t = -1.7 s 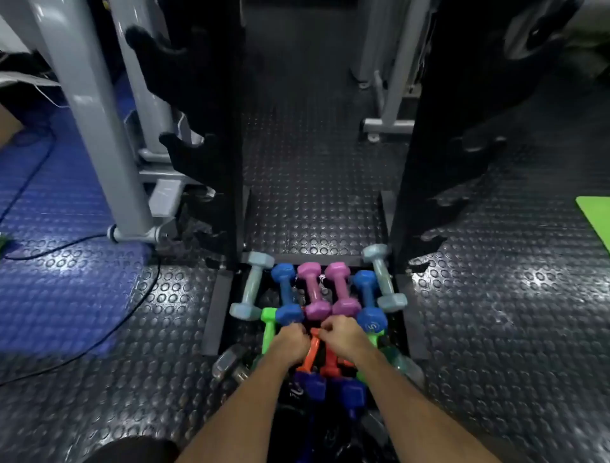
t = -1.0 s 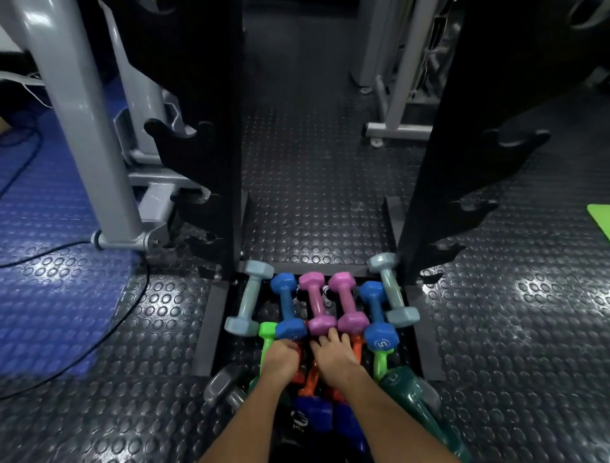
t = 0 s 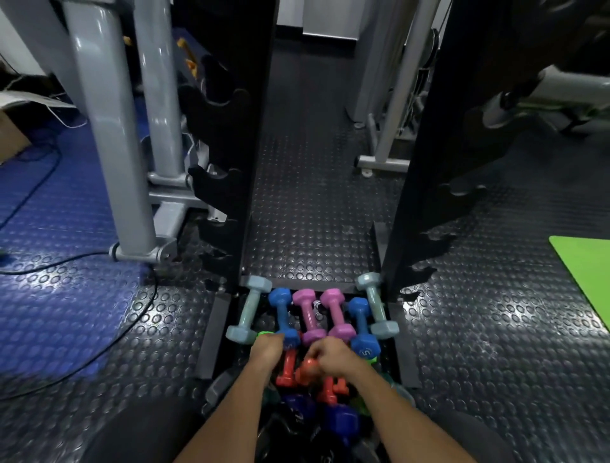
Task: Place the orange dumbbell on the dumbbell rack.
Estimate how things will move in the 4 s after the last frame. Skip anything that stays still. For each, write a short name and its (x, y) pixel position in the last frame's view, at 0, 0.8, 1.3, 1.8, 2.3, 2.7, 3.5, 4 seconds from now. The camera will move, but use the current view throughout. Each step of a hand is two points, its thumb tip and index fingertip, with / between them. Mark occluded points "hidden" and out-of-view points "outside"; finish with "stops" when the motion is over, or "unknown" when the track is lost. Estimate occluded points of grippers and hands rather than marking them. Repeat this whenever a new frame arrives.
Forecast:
orange dumbbell: (308, 371) (476, 101) hidden hidden hidden hidden hidden hidden
left hand: (280, 339)/(284, 349) (396, 18)/(410, 17) unknown
right hand: (321, 368)/(308, 365) (458, 161)/(472, 117) unknown

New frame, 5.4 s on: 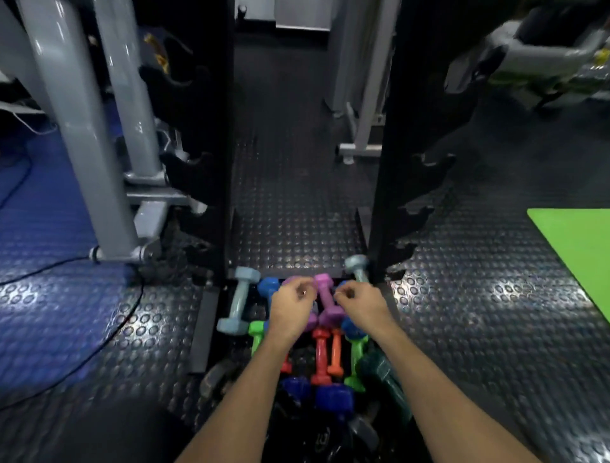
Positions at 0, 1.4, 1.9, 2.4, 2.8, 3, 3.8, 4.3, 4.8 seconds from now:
orange dumbbell: (335, 353) (330, 352) (333, 339) (317, 312) (312, 258) (270, 168) hidden hidden hidden
left hand: (312, 291)/(317, 286) (318, 358)/(322, 345) (309, 339)/(312, 334) (288, 306)/(303, 312) (299, 277)/(302, 276) (264, 196)/(269, 211) unknown
right hand: (337, 295)/(335, 298) (331, 351)/(327, 351) (331, 327)/(332, 337) (329, 301)/(330, 302) (331, 244)/(329, 240) (317, 146)/(308, 148) unknown

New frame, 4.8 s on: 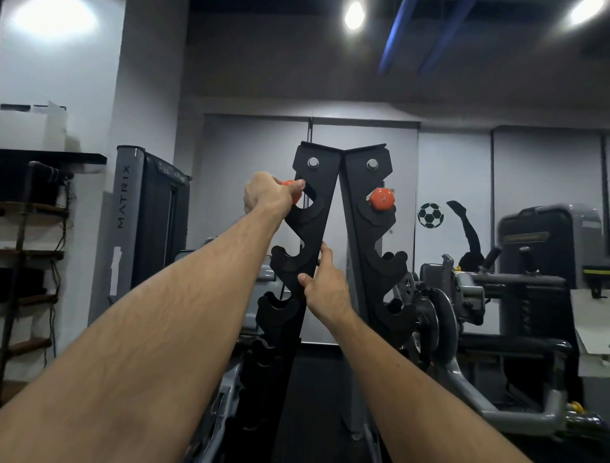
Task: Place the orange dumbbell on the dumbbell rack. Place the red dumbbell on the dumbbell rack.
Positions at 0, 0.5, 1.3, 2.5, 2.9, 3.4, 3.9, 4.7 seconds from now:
orange dumbbell: (292, 191) (305, 198) (303, 196) hidden hidden hidden hidden hidden
left hand: (304, 178)/(289, 191) (317, 181)/(295, 190) (309, 188)/(302, 192) outside outside outside outside outside
right hand: (304, 276)/(322, 240) (306, 276)/(321, 240) (304, 277)/(322, 241) outside outside outside outside outside

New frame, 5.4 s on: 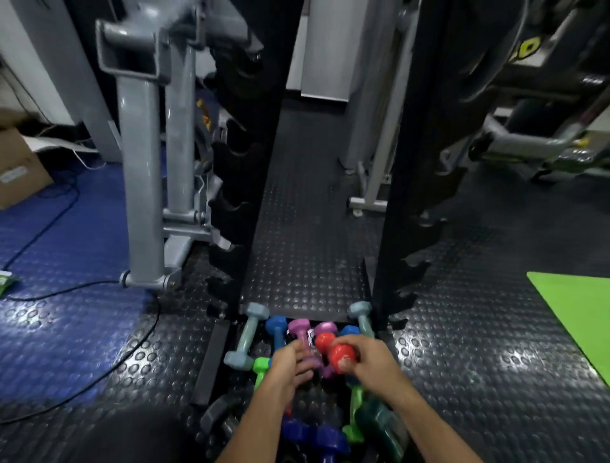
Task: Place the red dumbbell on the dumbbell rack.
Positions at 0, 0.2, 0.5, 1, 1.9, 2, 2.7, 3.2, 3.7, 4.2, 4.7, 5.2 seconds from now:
red dumbbell: (335, 351) (347, 318) (420, 212) hidden outside outside outside outside outside outside stops
left hand: (302, 345)/(310, 348) (316, 313)/(328, 315) (355, 204)/(367, 204) outside outside outside outside outside outside outside (316, 294)/(300, 278) (290, 381)/(285, 383)
right hand: (340, 370)/(330, 346) (349, 345)/(340, 315) (413, 263)/(409, 220) outside outside outside outside outside outside outside (333, 304)/(340, 287) (309, 379)/(308, 386)

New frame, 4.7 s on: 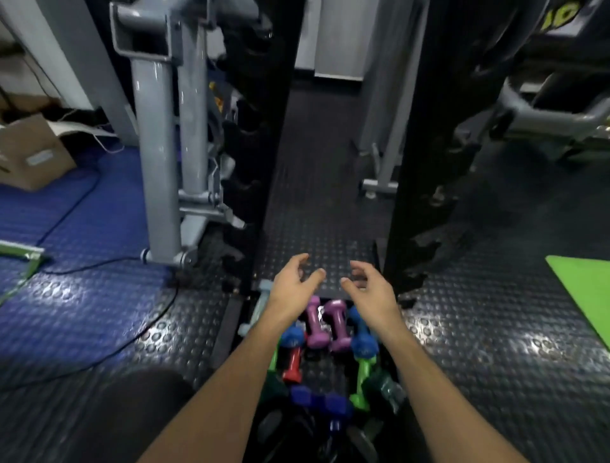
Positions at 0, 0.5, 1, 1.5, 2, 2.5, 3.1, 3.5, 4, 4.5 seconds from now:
red dumbbell: (295, 364) (295, 372) (296, 352) (307, 347) (299, 333) (282, 208) hidden hidden hidden hidden
left hand: (324, 271)/(308, 256) (299, 354)/(295, 356) (301, 376)/(298, 365) (311, 338)/(308, 344) (303, 342)/(307, 330) (292, 246)/(295, 216) outside unknown
right hand: (340, 281)/(348, 265) (317, 352)/(316, 358) (319, 356)/(314, 357) (323, 345)/(316, 343) (337, 327)/(330, 319) (333, 99)/(331, 92) outside outside outside outside

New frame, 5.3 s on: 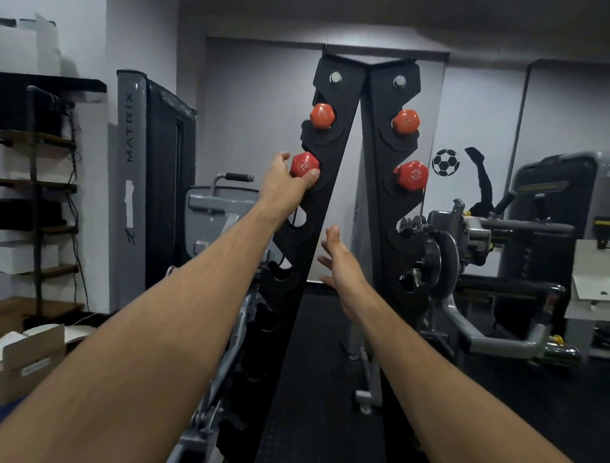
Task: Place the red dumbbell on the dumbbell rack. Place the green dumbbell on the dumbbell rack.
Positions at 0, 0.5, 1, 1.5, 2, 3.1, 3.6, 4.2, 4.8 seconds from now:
left hand: (317, 172)/(291, 155) (305, 357)/(294, 338) outside outside outside outside outside outside outside
right hand: (335, 225)/(326, 227) (348, 371)/(337, 364) outside outside outside outside outside outside outside

